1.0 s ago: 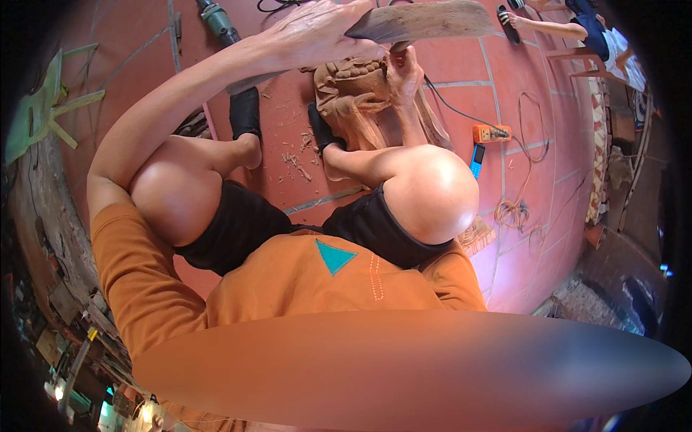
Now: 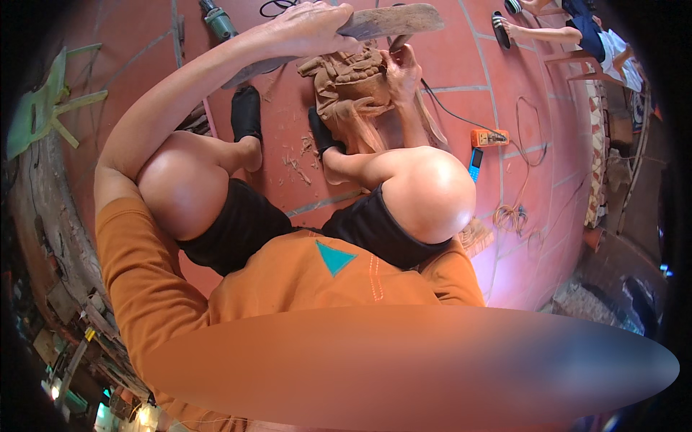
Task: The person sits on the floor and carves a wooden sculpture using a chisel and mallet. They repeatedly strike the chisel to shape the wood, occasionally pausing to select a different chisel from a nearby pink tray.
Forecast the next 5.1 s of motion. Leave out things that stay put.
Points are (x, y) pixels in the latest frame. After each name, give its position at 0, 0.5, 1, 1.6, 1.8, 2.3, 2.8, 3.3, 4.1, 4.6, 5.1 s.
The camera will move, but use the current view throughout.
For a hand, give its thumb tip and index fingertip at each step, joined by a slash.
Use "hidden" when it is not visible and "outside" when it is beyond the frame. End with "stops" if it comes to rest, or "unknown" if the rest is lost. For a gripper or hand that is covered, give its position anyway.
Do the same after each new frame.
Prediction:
long flat wooden mallet: (351, 27) (340, 24) (354, 26) (343, 25) (332, 19) (332, 22) (334, 23) (335, 22) (303, 21) (228, 58) (229, 54)
wooden-handled chisel: (396, 45) (409, 46) (396, 46) (405, 48) (409, 50) (406, 43) (395, 40) (391, 39) (408, 44) (396, 35) (398, 34)
left hand: (359, 48)/(332, 25) (357, 45)/(326, 25) (369, 45)/(340, 22) (361, 44)/(330, 27) (358, 35)/(325, 19) (355, 40)/(324, 22) (356, 40)/(326, 22) (354, 39)/(328, 18) (328, 30)/(306, 23) (283, 13)/(275, 27) (272, 17)/(264, 26)

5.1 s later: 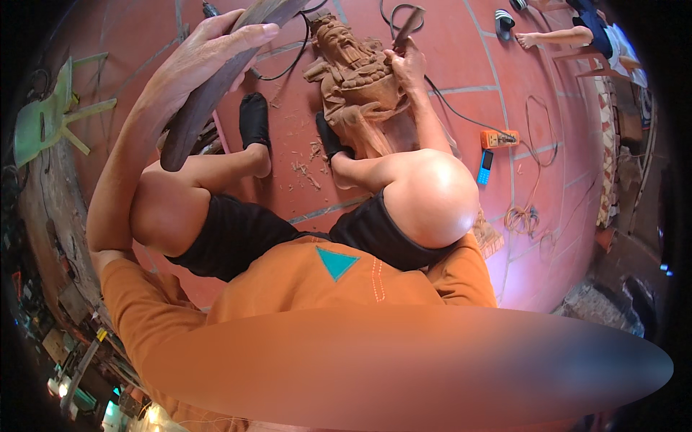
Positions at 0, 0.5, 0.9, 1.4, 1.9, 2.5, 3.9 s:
long flat wooden mallet: (229, 67) (230, 68) (226, 72) (228, 71) (222, 80) (227, 80) (237, 85)
wooden-handled chisel: (402, 36) (397, 34) (398, 36) (396, 40) (401, 47) (416, 57) (406, 63)
left hand: (269, 29)/(263, 36) (271, 23)/(264, 35) (274, 27)/(262, 38) (278, 28)/(267, 37) (275, 33)/(265, 40) (280, 32)/(267, 38) (295, 44)/(286, 43)
right hand: (384, 49)/(395, 44) (381, 49)/(393, 46) (381, 50)/(393, 46) (380, 53)/(389, 47) (382, 56)/(392, 48) (391, 63)/(402, 60) (387, 67)/(398, 61)

